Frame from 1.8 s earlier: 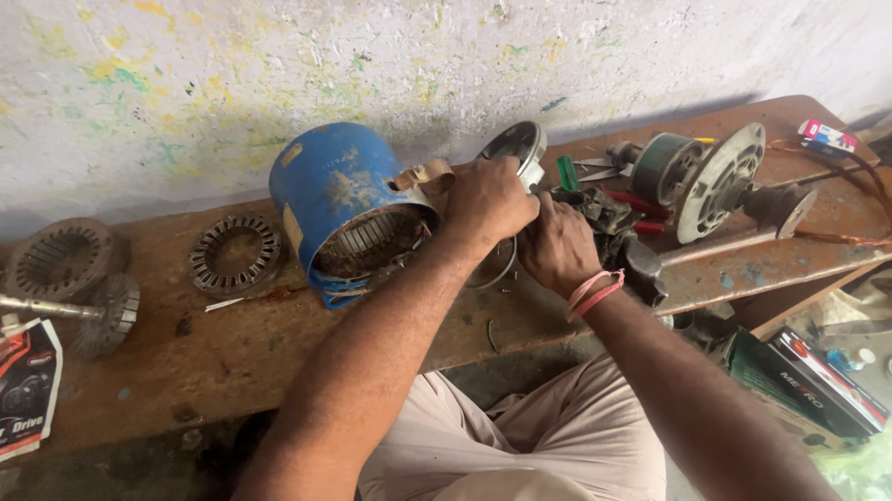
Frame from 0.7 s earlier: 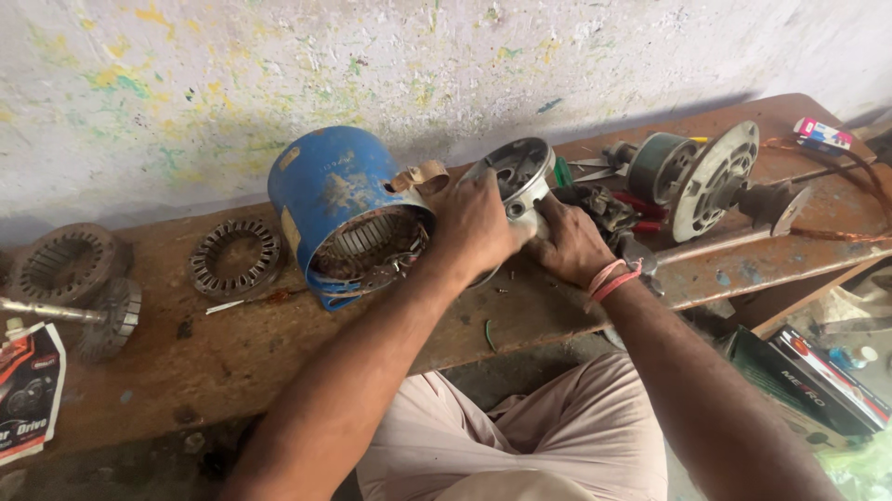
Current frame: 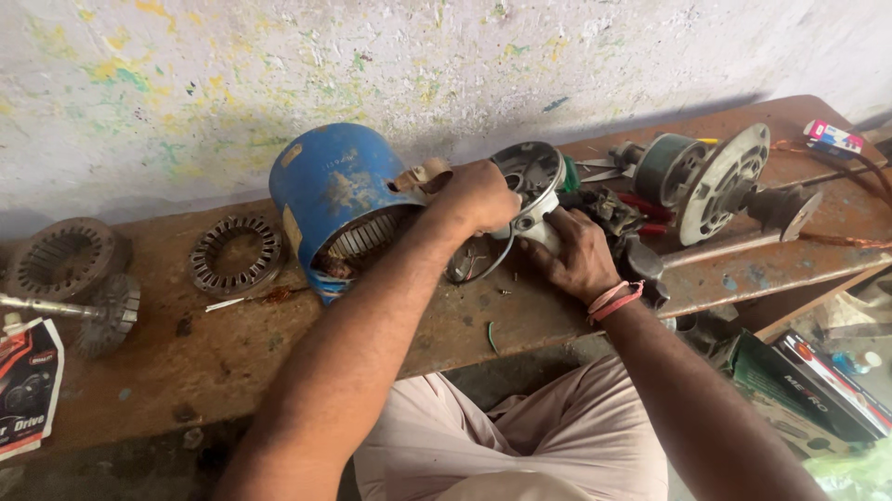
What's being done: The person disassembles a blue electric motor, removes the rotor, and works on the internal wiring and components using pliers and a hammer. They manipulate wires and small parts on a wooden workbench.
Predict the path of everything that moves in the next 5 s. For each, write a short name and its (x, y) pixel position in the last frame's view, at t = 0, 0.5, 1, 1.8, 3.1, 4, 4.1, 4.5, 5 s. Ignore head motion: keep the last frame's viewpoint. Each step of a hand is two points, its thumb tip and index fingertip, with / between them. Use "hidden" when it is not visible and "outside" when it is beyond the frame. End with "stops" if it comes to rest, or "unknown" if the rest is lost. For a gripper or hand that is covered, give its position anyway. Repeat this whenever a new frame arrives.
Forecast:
round grey metal motor end cover: (524, 182) (527, 178) (525, 176) (524, 179) (513, 165) (486, 199) (484, 196) (485, 204) (485, 204)
white cylindrical capacitor: (546, 237) (546, 233) (552, 232) (549, 232) (565, 200) (580, 192) (577, 187) (571, 197) (566, 212)
terminal plate with coloured wires: (403, 265) (403, 265) (403, 265) (403, 265) (403, 265) (403, 265) (403, 265) (418, 263) (435, 260)
left hand: (511, 199)/(494, 197) (524, 199)/(513, 183) (514, 229)/(512, 191) (522, 234)/(506, 204) (544, 190)/(499, 139) (528, 223)/(521, 199) (535, 220)/(525, 193) (473, 273)/(459, 239) (441, 269)/(439, 271)
right hand: (528, 244)/(534, 217) (525, 250)/(538, 212) (536, 244)/(549, 212) (536, 246)/(546, 217) (553, 218)/(578, 191) (592, 213)/(588, 178) (593, 212)/(589, 177) (577, 211)/(575, 197) (562, 217)/(568, 214)

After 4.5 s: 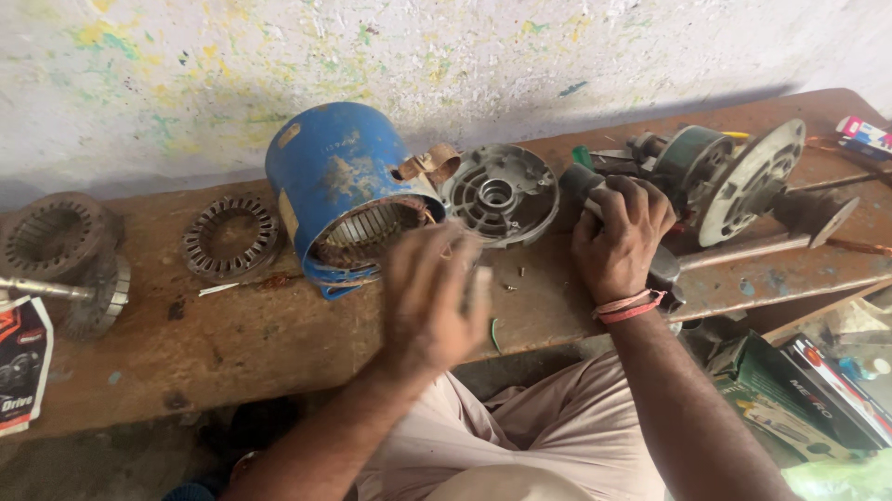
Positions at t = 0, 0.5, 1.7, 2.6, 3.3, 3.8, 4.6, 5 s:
white cylindrical capacitor: (590, 192) (583, 208) (587, 227) stops
terminal plate with coloured wires: (422, 257) (442, 253) (443, 262) (437, 261) (438, 261) (436, 260) (448, 254) (451, 258)
dark dirty rag: (640, 202) (640, 202) (623, 196) (537, 169) stops
red-handled pliers: (653, 207) (653, 207) (653, 207) (653, 207) (640, 175) (629, 150) (538, 281) (527, 270)
left hand: (482, 272)/(469, 236) (448, 263)/(446, 265) (437, 260)/(442, 239) (432, 260)/(441, 241) (434, 259)/(443, 241) (434, 259)/(443, 241) (465, 265)/(448, 232) (469, 266)/(445, 226)
right hand: (595, 208)/(595, 193) (579, 214)/(586, 212) (623, 219)/(631, 196) (616, 150)/(606, 135) (607, 186)/(616, 167) (620, 146)/(641, 139) (561, 314)/(546, 256) (563, 300)/(527, 267)

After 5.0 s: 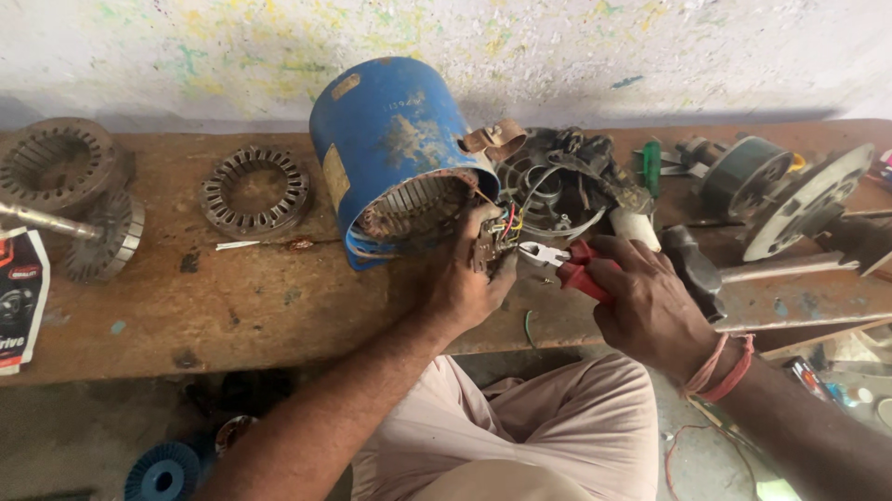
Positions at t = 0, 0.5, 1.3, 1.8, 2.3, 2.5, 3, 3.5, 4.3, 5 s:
red-handled pliers: (576, 266) (557, 277) (548, 290) (551, 288) (551, 286) (547, 287) (542, 286) (545, 281) (691, 215) (679, 213)
left hand: (511, 255)/(494, 209) (507, 257)/(494, 213) (511, 260)/(494, 216) (511, 259)/(501, 215) (510, 257)/(495, 213) (507, 260)/(495, 215) (503, 258)/(493, 213) (503, 260)/(495, 213) (506, 248)/(499, 220) (491, 228)/(504, 213)
right hand: (608, 302)/(575, 263) (593, 324)/(553, 277) (566, 343)/(560, 311) (569, 348)/(562, 312) (577, 345)/(559, 301) (568, 349)/(557, 306) (558, 352)/(548, 308) (565, 344)/(551, 294) (666, 260)/(698, 246) (586, 258)/(599, 234)

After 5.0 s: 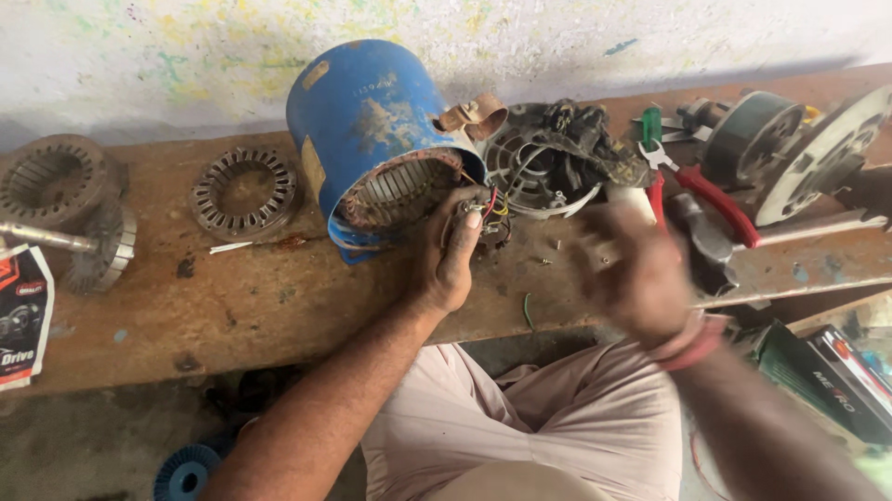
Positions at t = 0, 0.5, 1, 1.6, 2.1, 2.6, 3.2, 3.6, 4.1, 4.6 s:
left hand: (472, 215)/(488, 199) (478, 216)/(483, 194) (484, 217)/(477, 206) (488, 220)/(481, 206) (484, 219)/(481, 208) stops
right hand: (569, 239)/(581, 214) (488, 239)/(488, 225) (499, 234)/(501, 223) (494, 237)/(501, 225) (494, 236)/(498, 225) (502, 241)/(503, 224) (501, 246)/(505, 220) (500, 245)/(506, 221) (498, 241)/(506, 221) (495, 248)/(507, 222)

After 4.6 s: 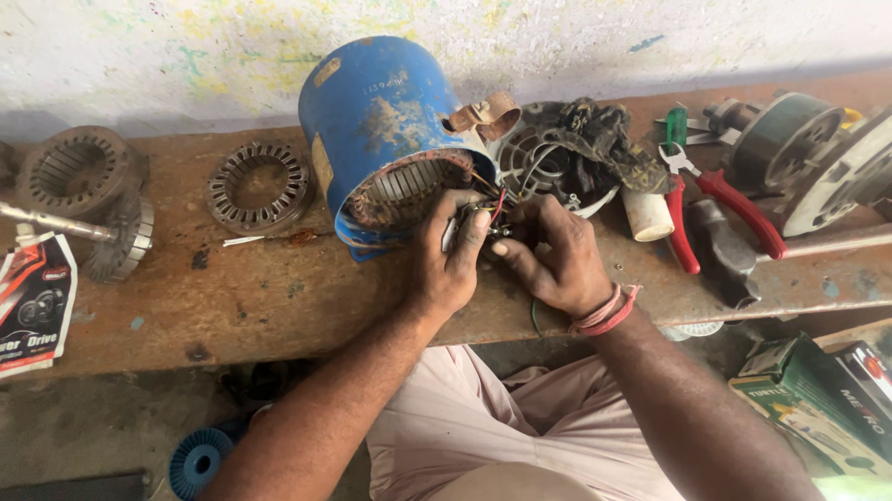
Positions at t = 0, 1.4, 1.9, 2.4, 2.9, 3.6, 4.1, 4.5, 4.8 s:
right hand: (506, 247)/(519, 221) (510, 249)/(514, 225) (513, 247)/(511, 228) (512, 241)/(511, 230) (511, 239)/(519, 220) (579, 252)/(579, 238) (506, 249)/(509, 223) (504, 236)/(503, 222) (503, 243)/(508, 228)

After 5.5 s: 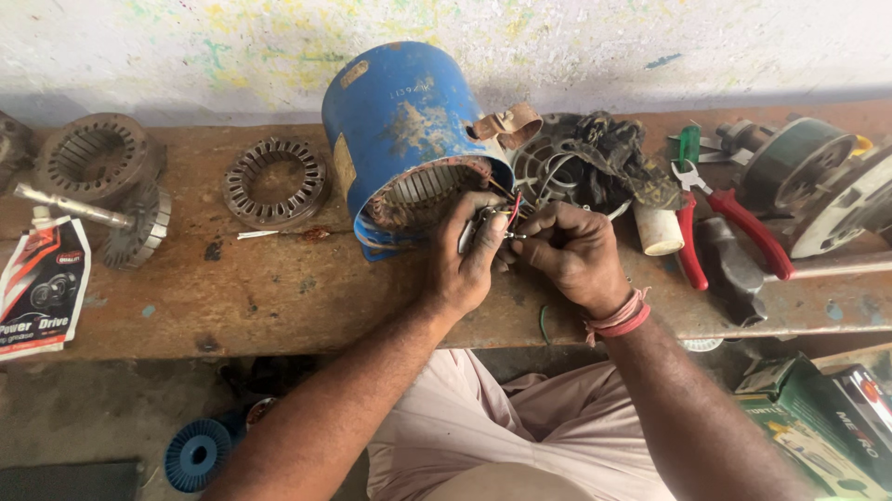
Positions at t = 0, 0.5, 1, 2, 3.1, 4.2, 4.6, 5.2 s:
left hand: (501, 217)/(504, 210) (501, 216)/(502, 209) (501, 216)/(503, 204) (489, 213)/(504, 203) (483, 206)/(504, 200) (487, 209)/(507, 203) (484, 204)/(504, 200) (497, 212)/(512, 200)
right hand: (517, 247)/(526, 242) (513, 244)/(523, 238) (548, 236)/(553, 231) (543, 225)/(520, 216) (539, 241)/(507, 216) (543, 233)/(521, 218) (528, 232)/(524, 218) (532, 242)/(531, 228)

